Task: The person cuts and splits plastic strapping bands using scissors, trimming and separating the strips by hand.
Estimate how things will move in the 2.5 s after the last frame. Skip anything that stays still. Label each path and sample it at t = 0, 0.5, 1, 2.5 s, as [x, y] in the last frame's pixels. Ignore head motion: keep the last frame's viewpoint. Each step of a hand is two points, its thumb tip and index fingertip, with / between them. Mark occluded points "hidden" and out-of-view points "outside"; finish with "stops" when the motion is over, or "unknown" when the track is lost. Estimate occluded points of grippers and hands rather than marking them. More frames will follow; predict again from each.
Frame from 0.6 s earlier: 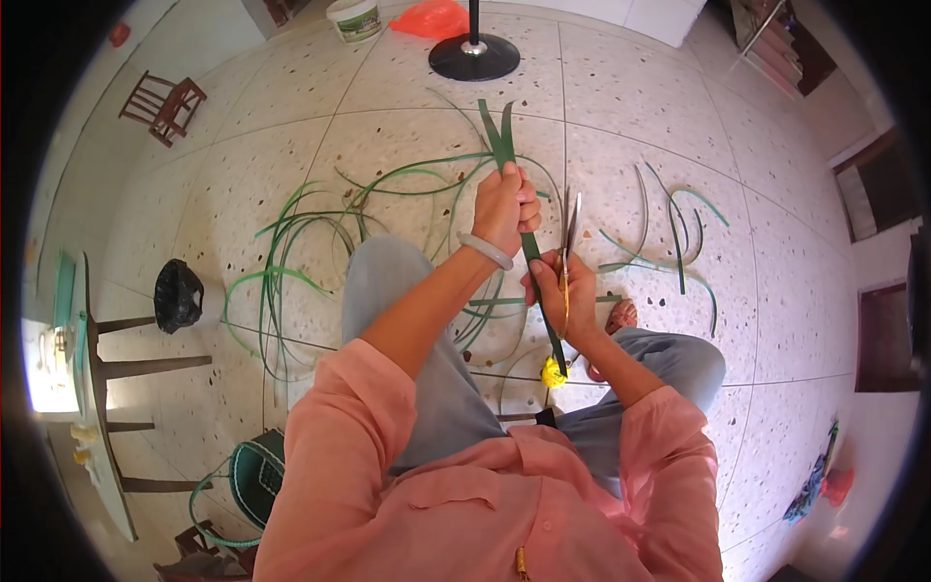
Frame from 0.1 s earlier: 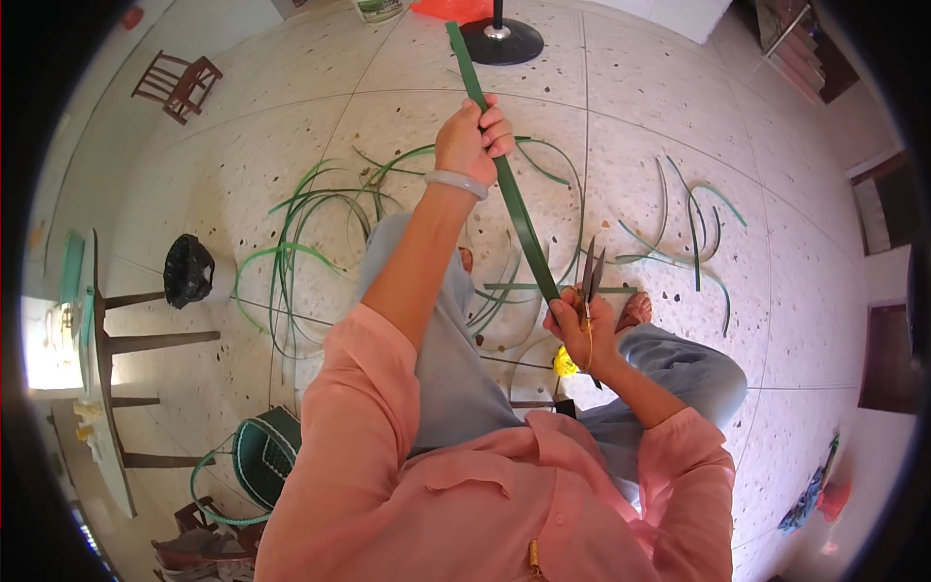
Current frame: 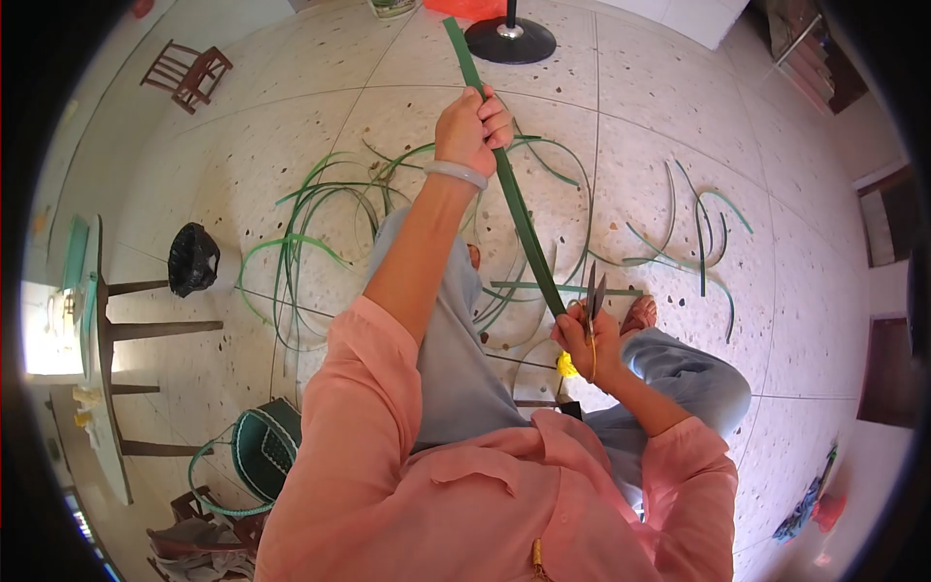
bunch of dark green strapping strips: [506, 178] [512, 204] [583, 268] [578, 288]
scissors with gold handles: [591, 319] [579, 329] [653, 264] [632, 274]
left hand: [475, 87]/[491, 92] [516, 101]/[526, 123] [617, 236]/[629, 231] [612, 261]/[620, 257]
right hand: [561, 319]/[563, 322] [559, 336]/[569, 328] [646, 268]/[644, 292] [636, 286]/[642, 292]

